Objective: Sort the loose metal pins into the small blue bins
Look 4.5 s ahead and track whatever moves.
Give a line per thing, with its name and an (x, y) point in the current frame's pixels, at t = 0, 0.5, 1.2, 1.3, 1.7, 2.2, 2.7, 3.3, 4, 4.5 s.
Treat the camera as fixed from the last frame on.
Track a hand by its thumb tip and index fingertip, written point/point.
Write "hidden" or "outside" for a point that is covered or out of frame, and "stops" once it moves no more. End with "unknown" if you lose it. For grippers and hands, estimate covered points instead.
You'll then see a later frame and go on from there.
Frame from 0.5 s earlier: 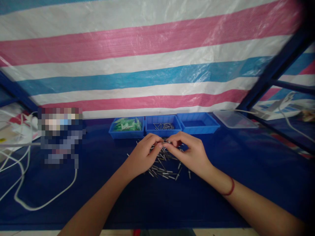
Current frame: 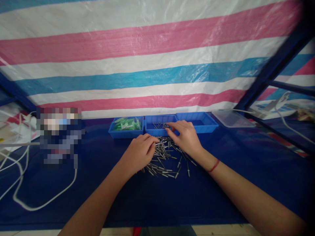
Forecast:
metal pin: hidden hidden (162, 141) (161, 139) (162, 139) (162, 140) (168, 135) hidden hidden hidden
left hand: (155, 144)/(160, 143) (156, 160)/(156, 163) (161, 143)/(164, 141) (161, 142)/(163, 136) (161, 142)/(163, 140) (161, 142)/(163, 141) (161, 145)/(163, 137) (156, 154)/(158, 156) (161, 162)/(160, 165) (161, 144)/(161, 146)
right hand: (168, 129)/(166, 126) (167, 144)/(163, 145) (164, 147)/(163, 151) (164, 146)/(163, 151) (163, 144)/(162, 145) (166, 147)/(165, 141) (170, 137)/(166, 136) (175, 132)/(170, 129) (166, 151)/(162, 152) (164, 145)/(163, 145)

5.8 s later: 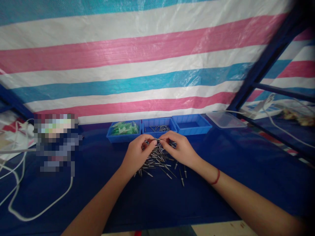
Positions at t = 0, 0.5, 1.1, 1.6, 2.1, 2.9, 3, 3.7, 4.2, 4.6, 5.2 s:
metal pin: (158, 140) (157, 131) hidden hidden hidden hidden hidden hidden hidden hidden hidden
metal pin: hidden hidden hidden hidden hidden (159, 146) (159, 145) (161, 147) (160, 146) (156, 124) hidden
left hand: (155, 143)/(155, 142) (146, 143)/(147, 145) (152, 161)/(151, 164) (154, 159)/(153, 160) (157, 161)/(155, 162) (159, 146)/(160, 149) (159, 146)/(161, 148) (162, 151)/(162, 153) (157, 148)/(156, 149) (156, 149)/(157, 142) (163, 163)/(162, 163)
right hand: (163, 142)/(160, 143) (159, 132)/(159, 134) (164, 149)/(165, 154) (163, 151)/(164, 156) (163, 149)/(164, 154) (162, 149)/(161, 150) (162, 148)/(161, 147) (162, 149)/(161, 150) (164, 148)/(160, 149) (160, 128)/(159, 127) (164, 144)/(161, 145)

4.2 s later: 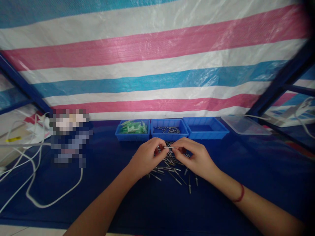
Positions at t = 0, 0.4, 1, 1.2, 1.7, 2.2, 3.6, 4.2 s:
metal pin: (170, 147) (167, 124) hidden hidden hidden hidden hidden hidden
left hand: (168, 150)/(166, 151) (166, 151)/(167, 143) (173, 166)/(171, 166) (177, 172)/(178, 163) (178, 171)/(176, 171) (176, 171)/(173, 167) (175, 166)/(173, 164) (174, 171)/(174, 165)
right hand: (175, 151)/(171, 151) (171, 128)/(169, 128) (174, 146)/(171, 147) (174, 147)/(171, 149) (174, 147)/(172, 150) (175, 147)/(171, 149) (173, 152)/(169, 155) (173, 153)/(169, 155)

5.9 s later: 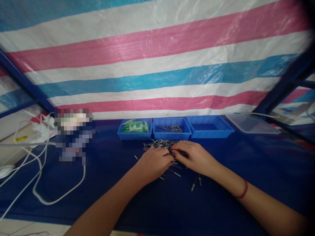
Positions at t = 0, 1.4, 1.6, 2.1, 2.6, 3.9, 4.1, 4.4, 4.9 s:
left hand: (173, 164)/(173, 163) (178, 171)/(178, 170) (174, 164)/(175, 165) (166, 155)/(168, 156) (175, 160)/(173, 159) (174, 157)/(171, 158) (174, 159)/(171, 159) (175, 159)/(173, 160) (173, 149)/(174, 151)
right hand: (175, 153)/(171, 154) (175, 154)/(173, 156) (176, 152)/(173, 154) (183, 160)/(185, 164) (179, 158)/(177, 160) (179, 156)/(178, 159) (177, 158)/(175, 160) (177, 158)/(176, 161) (176, 148)/(175, 148)

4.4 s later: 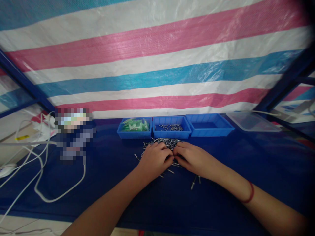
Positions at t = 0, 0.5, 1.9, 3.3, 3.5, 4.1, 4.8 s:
left hand: (174, 158)/(172, 158) (172, 147)/(173, 149) (167, 150)/(170, 150) (169, 154)/(172, 154) (169, 154)/(172, 154) (174, 153)/(174, 149) (175, 152)/(173, 155)
right hand: (176, 156)/(175, 159) (175, 146)/(174, 146) (184, 131)/(185, 133) (183, 152)/(184, 153) (182, 152)/(183, 153) (180, 151)/(177, 153) (175, 149)/(174, 149)

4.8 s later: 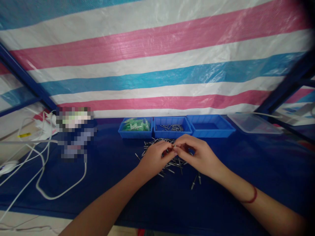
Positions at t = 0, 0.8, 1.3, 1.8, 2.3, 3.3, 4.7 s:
left hand: (176, 152)/(174, 155) (168, 148)/(170, 145) (163, 149)/(166, 150) (170, 152)/(170, 150) (174, 150)/(172, 157) (176, 151)/(177, 154) (173, 147)/(171, 148)
right hand: (176, 149)/(175, 149) (182, 130)/(181, 127) (182, 148)/(177, 149) (179, 148)/(175, 149) (177, 147)/(173, 144) (178, 148)/(172, 147) (179, 148)/(175, 148)

